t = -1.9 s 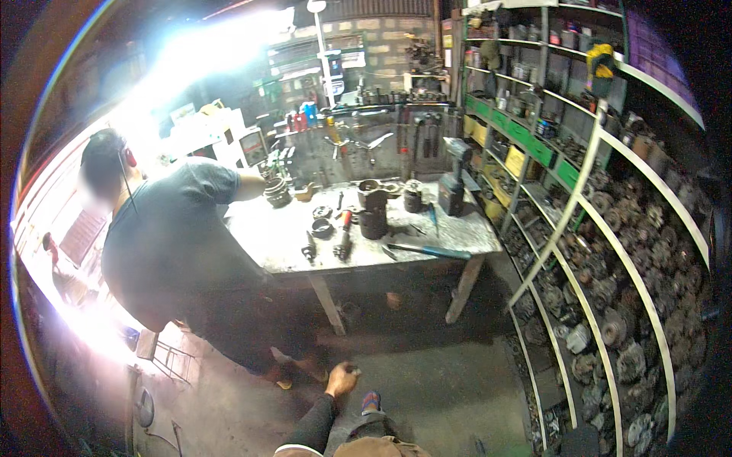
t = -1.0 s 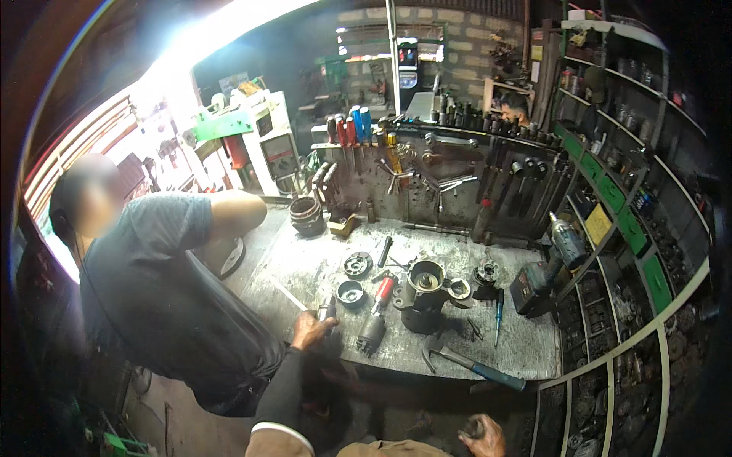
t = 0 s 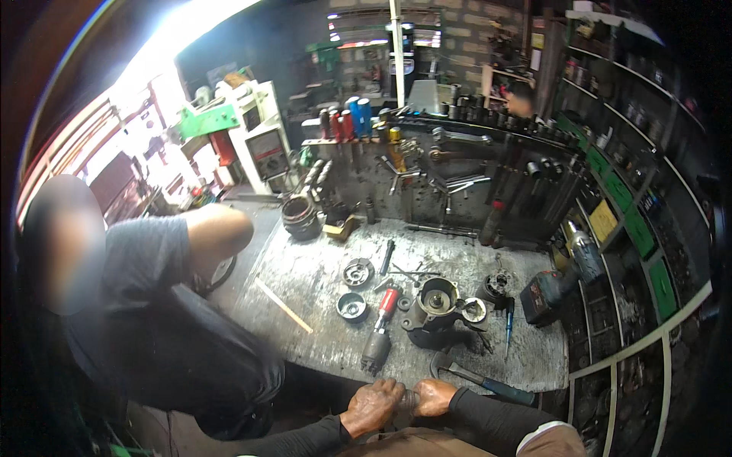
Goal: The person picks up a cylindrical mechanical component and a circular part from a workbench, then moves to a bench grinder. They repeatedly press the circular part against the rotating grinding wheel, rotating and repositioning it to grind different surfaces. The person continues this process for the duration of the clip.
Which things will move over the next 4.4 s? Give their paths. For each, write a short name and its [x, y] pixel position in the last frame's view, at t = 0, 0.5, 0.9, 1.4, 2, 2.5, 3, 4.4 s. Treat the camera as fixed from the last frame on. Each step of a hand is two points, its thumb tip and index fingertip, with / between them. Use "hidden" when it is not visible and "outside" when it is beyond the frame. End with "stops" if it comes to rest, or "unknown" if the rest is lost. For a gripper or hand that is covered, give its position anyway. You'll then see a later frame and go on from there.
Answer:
cylindrical metal motor armature: [403, 403] [401, 390] [402, 384] [406, 381] [413, 377] [404, 376] hidden [397, 363]
left hand: [391, 412]/[398, 388] [387, 398]/[393, 382] [389, 397]/[387, 385] [391, 386]/[391, 375] [400, 392]/[402, 379] [389, 390]/[386, 382] [431, 378]/[441, 328] [413, 360]/[411, 344]
right hand: [418, 410]/[420, 403] [417, 398]/[422, 388] [422, 389]/[421, 377] [420, 392]/[421, 380] [427, 384]/[429, 374] [421, 379]/[421, 366] [405, 408]/[406, 391] [391, 412]/[382, 387]

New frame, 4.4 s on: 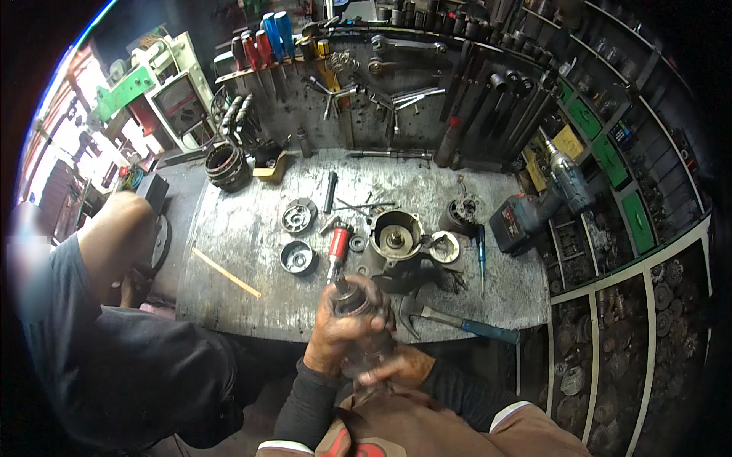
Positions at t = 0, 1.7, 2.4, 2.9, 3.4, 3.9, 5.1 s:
cylindrical metal motor armature: [359, 326] [293, 310] [303, 304] stops
cast metal starter housing with pinion gear: [396, 241] [396, 241] [396, 241] [399, 238] [436, 283] [385, 285] [377, 287]
dark motor casing with brush holder and cable: [460, 216] [460, 216] [460, 216] [460, 216] [460, 216] [460, 216] [473, 209]
left hand: [378, 324]/[372, 302] [298, 294]/[287, 283] [306, 312]/[282, 286] [302, 328]/[286, 311] [370, 337]/[347, 294] [336, 292]/[357, 272] [325, 278]/[353, 258]
right hand: [366, 379]/[349, 351] [458, 308]/[476, 288] [398, 286]/[409, 207] [405, 270]/[413, 196] [464, 297]/[454, 258] [425, 301]/[425, 241] [468, 213]/[476, 201]

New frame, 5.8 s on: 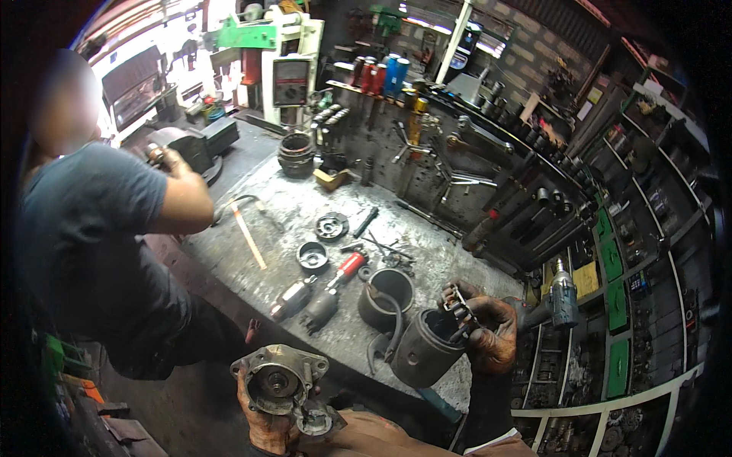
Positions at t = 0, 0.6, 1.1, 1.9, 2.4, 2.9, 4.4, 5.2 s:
cast metal starter housing with pinion gear: [280, 384] outside [106, 451] [42, 324] [45, 252] [58, 202] [139, 95] [179, 75]
dark motor casing with brush holder and cable: [432, 340] [139, 445] [78, 389] [54, 276] [59, 191] [76, 167] [162, 83] [203, 66]
left hand: [236, 364]/[273, 349] outside/[139, 447] [96, 454]/[99, 440] [35, 307]/[42, 301] [41, 242]/[49, 239] [55, 197]/[61, 196] [141, 90]/[146, 90] [178, 71]/[181, 73]
right hand: [471, 341]/[460, 310] outside/[161, 439] [98, 408]/[87, 388] [60, 287]/[62, 275] [63, 204]/[64, 192] [76, 177]/[80, 170] [159, 89]/[165, 86] [200, 70]/[205, 68]

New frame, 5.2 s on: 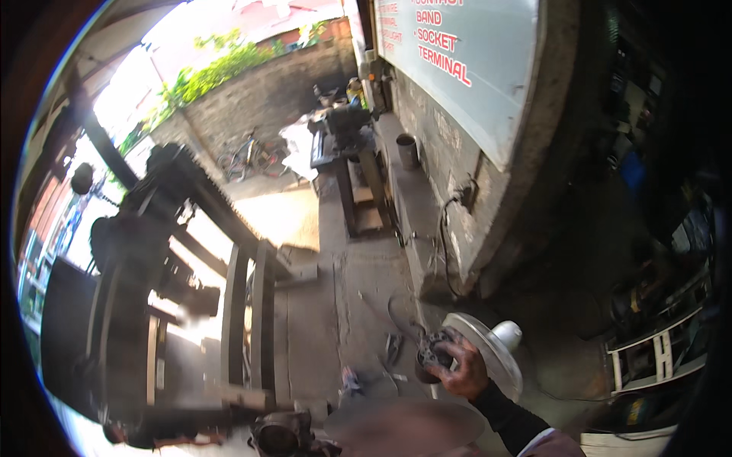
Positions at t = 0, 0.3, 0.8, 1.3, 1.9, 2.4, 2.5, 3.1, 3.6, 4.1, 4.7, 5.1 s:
cast metal starter housing with pinion gear: [282, 435] [247, 303] [280, 194] [305, 162] [319, 147] [312, 163] [315, 168] [315, 168] [286, 180] [304, 177] [329, 174] [329, 169]
dark motor casing with brush holder and cable: [436, 354] [385, 261] [416, 204] [425, 198] [416, 180] stops
thin power cord with plug: hidden hidden hidden hidden hidden hidden hidden hidden [351, 177] [411, 254] [446, 233] [460, 219]
left hand: [256, 429]/[271, 418] [240, 285]/[254, 285] [278, 181]/[288, 187] [294, 154]/[305, 158] [302, 146]/[311, 153] [301, 159]/[310, 161] [305, 161]/[313, 166] [308, 158]/[315, 165] [285, 167]/[293, 174] [330, 176]/[333, 186] [343, 170]/[346, 180] [347, 169]/[351, 177]
right hand: [431, 372]/[438, 349] [376, 272]/[391, 263] [407, 208]/[417, 206] [413, 199]/[424, 198] [317, 144]/[331, 147] [350, 163]/[361, 158] [352, 164]/[362, 159] [348, 161]/[348, 169] [352, 175]/[352, 179] [412, 249]/[414, 261] [448, 229]/[451, 234] [459, 218]/[460, 220]

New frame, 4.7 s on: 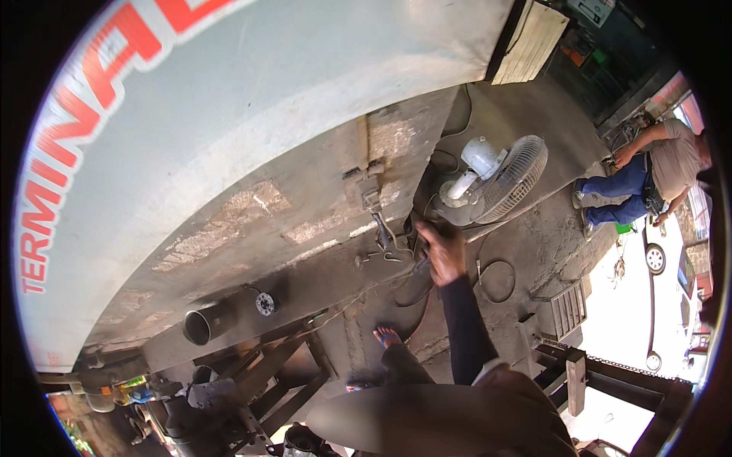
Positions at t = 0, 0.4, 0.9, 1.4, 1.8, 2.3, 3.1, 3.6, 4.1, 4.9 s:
cast metal starter housing with pinion gear: [303, 441] [296, 444] [288, 426] [314, 430] [317, 427] [314, 431] outside outside outside [272, 455]
thin power cord with plug: [416, 232] [382, 212] [379, 204] [391, 217] [389, 218] [405, 203] hidden hidden hidden hidden
left hand: [287, 422]/[297, 412] [284, 418]/[291, 408] [284, 426]/[288, 416] [290, 434]/[290, 423] [303, 438]/[293, 429] [294, 445]/[295, 430] outside outside outside outside
right hand: [413, 228]/[414, 224] [384, 214]/[380, 213] [388, 205]/[387, 208] [396, 215]/[392, 217] [389, 219]/[383, 219] [412, 203]/[408, 201] [259, 403]/[240, 393] [266, 454]/[276, 447] [258, 451]/[268, 446] [253, 433]/[269, 433]

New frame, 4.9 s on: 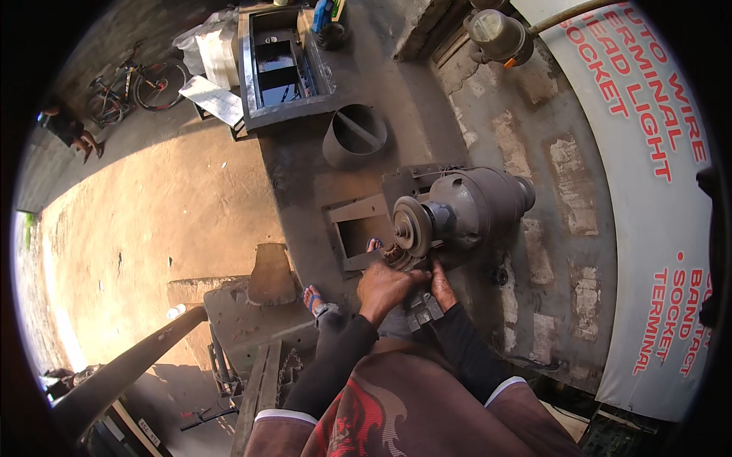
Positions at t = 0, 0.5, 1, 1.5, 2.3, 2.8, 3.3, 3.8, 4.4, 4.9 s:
cast metal starter housing with pinion gear: [409, 274] [418, 279] [411, 277] [408, 271] [408, 278] [412, 282] [417, 282] [411, 277] [398, 284] [399, 288]
left hand: [425, 273]/[402, 266] [431, 292]/[407, 268] [425, 289]/[405, 271] [422, 277]/[392, 263] [422, 291]/[390, 272] [429, 296]/[399, 271] [431, 302]/[411, 266] [422, 297]/[405, 268] [414, 302]/[393, 282] [421, 299]/[401, 285]
right hand: [433, 253]/[411, 261] [448, 260]/[425, 265] [442, 261]/[418, 265] [432, 256]/[410, 259] [430, 264]/[411, 268] [443, 270]/[421, 271] [452, 273]/[437, 270] [442, 272]/[421, 271] [429, 273]/[414, 275] [421, 279]/[417, 270]

